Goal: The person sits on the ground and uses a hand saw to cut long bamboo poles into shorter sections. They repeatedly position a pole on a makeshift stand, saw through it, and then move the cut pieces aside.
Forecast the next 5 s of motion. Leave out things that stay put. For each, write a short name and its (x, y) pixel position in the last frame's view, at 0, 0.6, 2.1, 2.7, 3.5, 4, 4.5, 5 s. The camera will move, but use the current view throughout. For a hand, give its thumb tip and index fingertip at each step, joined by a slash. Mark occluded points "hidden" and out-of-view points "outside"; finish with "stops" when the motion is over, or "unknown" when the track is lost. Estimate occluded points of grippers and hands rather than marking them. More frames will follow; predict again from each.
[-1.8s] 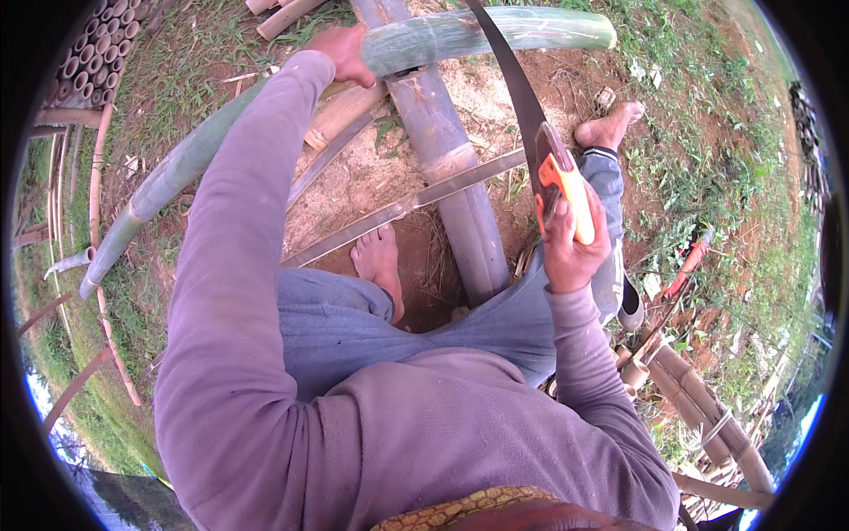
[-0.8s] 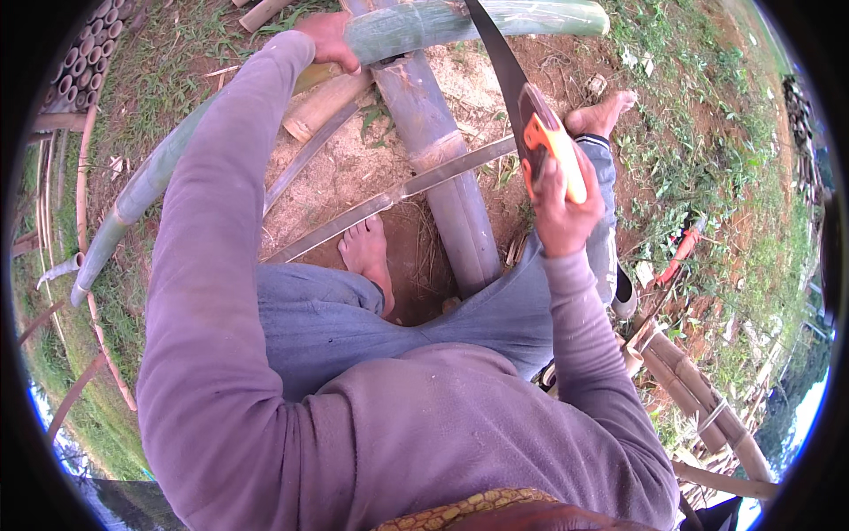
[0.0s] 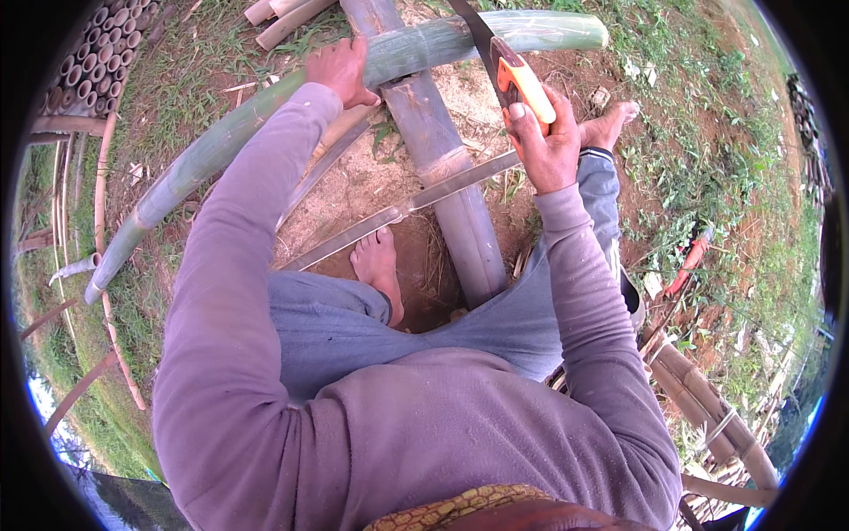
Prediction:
hand saw with orange handle: (503, 64) (494, 47) (533, 99) (524, 105) (524, 116) (528, 122) (516, 89) (519, 88)
thick green bamboo pole: (245, 119) (245, 126) (228, 144) (228, 145) (219, 152) (216, 154) (206, 164) (191, 173)
left hand: (368, 95)/(358, 38) (369, 88)/(356, 53) stops
right hand: (514, 103)/(526, 86) (506, 75)/(514, 81) (552, 142)/(555, 136) (548, 157)/(551, 150) (542, 177)/(547, 169) (543, 189)/(546, 183) (518, 136)/(522, 127) (515, 130)/(519, 121)

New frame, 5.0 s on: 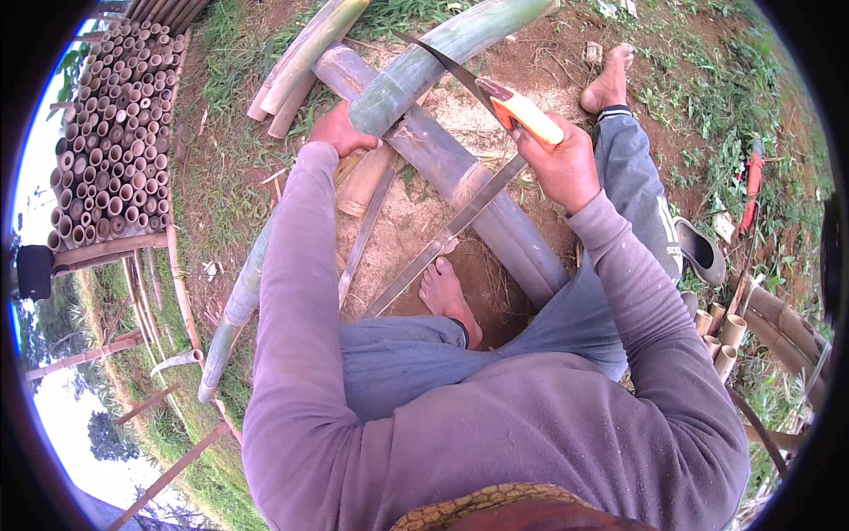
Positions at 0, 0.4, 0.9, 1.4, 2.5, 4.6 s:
hand saw with orange handle: (486, 90) (485, 89) (576, 90) (567, 74) (560, 91) (560, 91)
thick green bamboo pole: (255, 259) (256, 257) (261, 249) (265, 243) (382, 79) hidden
left hand: (373, 144)/(353, 111) (375, 142)/(353, 106) (377, 144)/(355, 105) (371, 147)/(349, 111) (371, 90)/(352, 47) unknown
right hand: (509, 129)/(512, 118) (509, 126)/(514, 117) (567, 120)/(582, 118) (516, 105)/(539, 83) unknown

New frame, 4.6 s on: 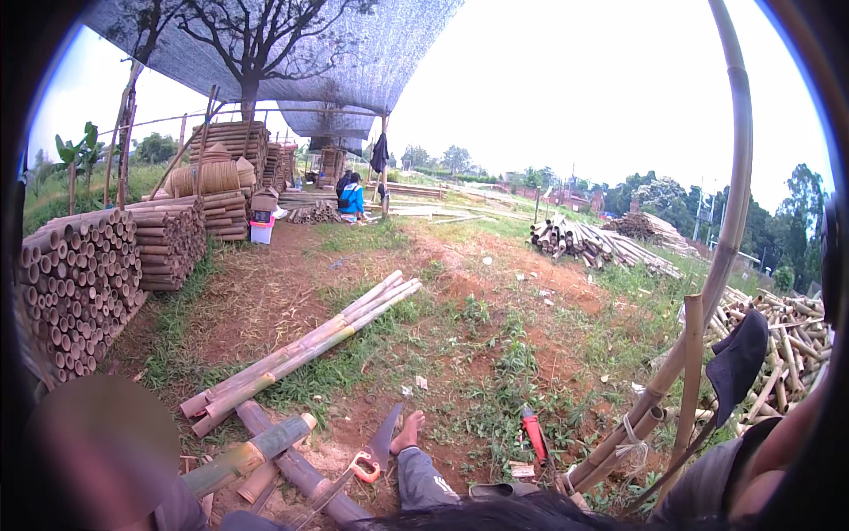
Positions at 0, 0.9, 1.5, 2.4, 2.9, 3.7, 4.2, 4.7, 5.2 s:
thick green bamboo pole: (225, 467) (225, 467) (180, 494) hidden hidden hidden hidden hidden hidden
slender green-grey bamboo pole with yellow nodes: (318, 350) (318, 350) (318, 350) (318, 350) (318, 350) (318, 350) (311, 355) (333, 374) (319, 405)
left hand: (420, 500)/(431, 395) (169, 473)/(114, 424) (164, 495)/(173, 494) unknown

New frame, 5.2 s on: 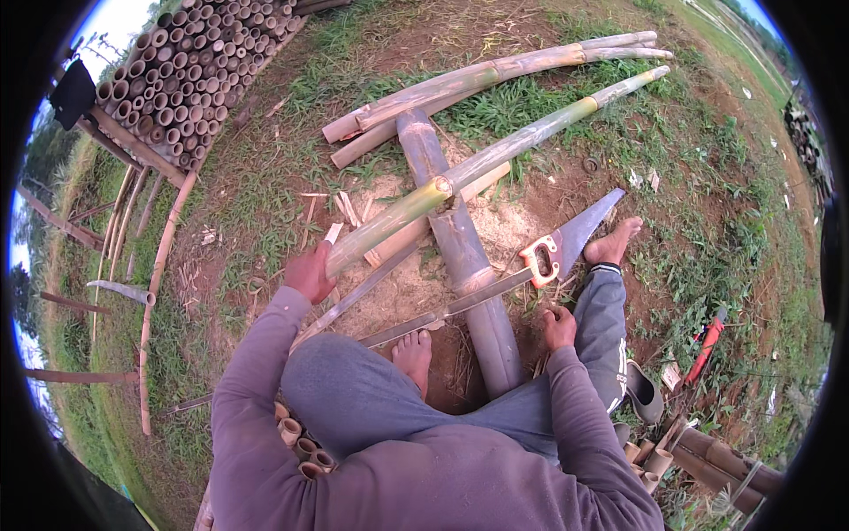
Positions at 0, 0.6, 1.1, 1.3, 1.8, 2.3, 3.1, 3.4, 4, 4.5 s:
slender green-grey bamboo pole with yellow nodes: (511, 145) (509, 149) (514, 148) (519, 142) (491, 160) (463, 186) (536, 93) outside hidden (219, 205)
left hand: (333, 280)/(327, 250) (335, 284)/(327, 258) (336, 285)/(324, 257) (335, 282)/(325, 256) (327, 291)/(316, 266) (274, 335)/(262, 311) (313, 319)/(288, 305) (401, 272)/(384, 219) outside (207, 200)/(237, 183)
right hand: (546, 311)/(549, 309) (533, 324)/(536, 321) (526, 325)/(529, 323) (524, 328)/(526, 324) (529, 331)/(533, 326) (538, 315)/(542, 309) (453, 129)/(464, 134) (494, 4)/(534, 7) (570, 39)/(613, 9) (604, 214)/(610, 181)

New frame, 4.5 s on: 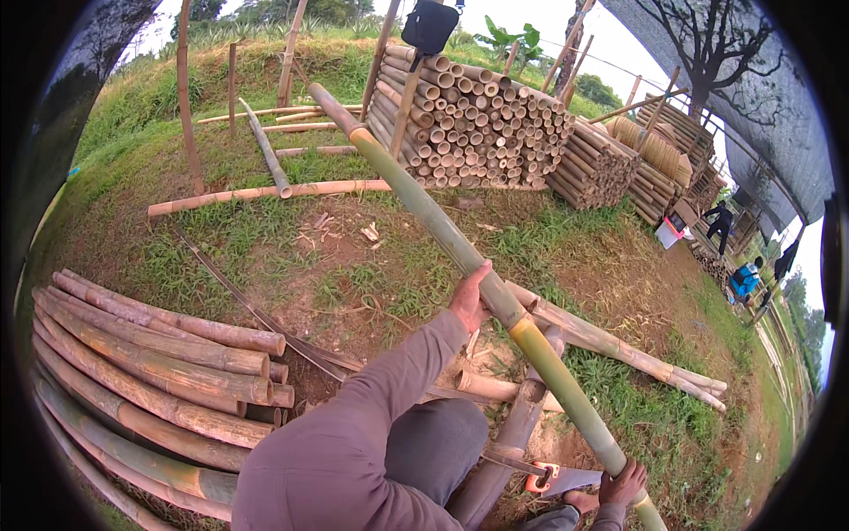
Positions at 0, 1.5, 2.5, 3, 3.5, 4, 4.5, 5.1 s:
slender green-grey bamboo pole with yellow nodes: (471, 263) (400, 338) (404, 341) (409, 343) (399, 375) (391, 370) (374, 335) (374, 333)
long flat bamboo measuring strip: (312, 356) (344, 351) (340, 337) (359, 371) (378, 375) (368, 373) (354, 368) (355, 369)
left hand: (488, 261)/(498, 272) (389, 404)/(377, 388) (394, 357)/(401, 329) (397, 344)/(404, 337) (383, 375)/(395, 368) (378, 371)/(389, 364) (357, 334)/(369, 321) (367, 343)/(365, 319)
right hand: (612, 474)/(633, 457) (486, 459)/(491, 447) (489, 446)/(498, 432) (491, 466)/(500, 451) (499, 454)/(512, 432) (495, 449)/(513, 411) (490, 451)/(502, 437) (482, 450)/(498, 441)

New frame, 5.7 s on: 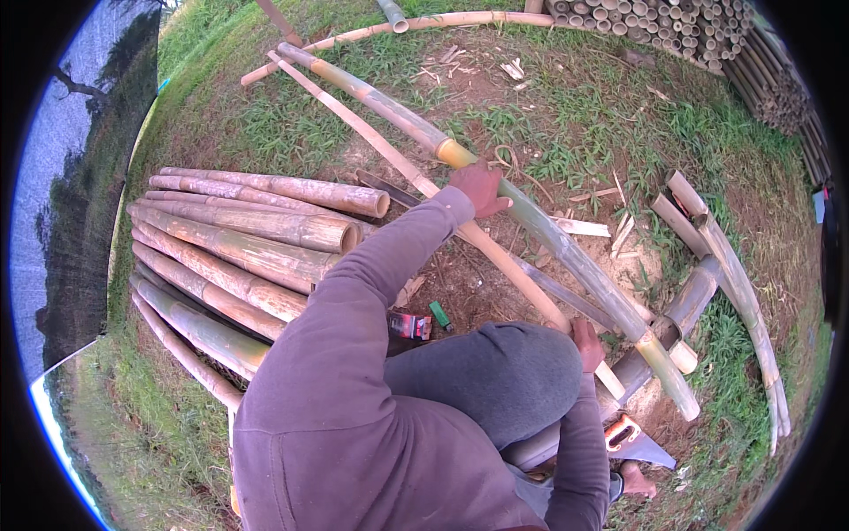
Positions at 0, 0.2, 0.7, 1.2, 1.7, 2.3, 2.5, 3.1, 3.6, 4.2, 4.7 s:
hand saw with orange handle: (638, 445) (638, 445) (638, 445) (638, 445) (638, 445) (638, 445) (638, 445) (638, 445) (638, 445) (641, 446) (675, 436)
slender green-grey bamboo pole with yellow nodes: (511, 199) (511, 199) (515, 202) (513, 203) (543, 232) (584, 256) (591, 251) (560, 213) (583, 243) (582, 231) (582, 234)
long flat bamboo measuring strip: (438, 194) (432, 189) (437, 174) (432, 182) (505, 232) (555, 249) (560, 246) (540, 217) (574, 246) (558, 225) (560, 230)
left hand: (507, 204)/(493, 178) (507, 204)/(492, 178) (513, 202)/(493, 179) (514, 201)/(493, 178) (509, 204)/(495, 176) (514, 214)/(511, 178) (523, 218)/(523, 179) (538, 239)/(542, 189) (513, 208)/(542, 181) (512, 201)/(541, 175) (510, 200)/(540, 174)
right hand: (548, 327)/(571, 328) (542, 319)/(567, 318) (542, 307)/(566, 308) (538, 307)/(562, 309) (553, 301)/(574, 299) (583, 292)/(605, 288) (589, 294)/(610, 290) (601, 291)/(622, 287) (600, 287)/(623, 281) (600, 424)/(614, 430) (629, 449)/(634, 451)

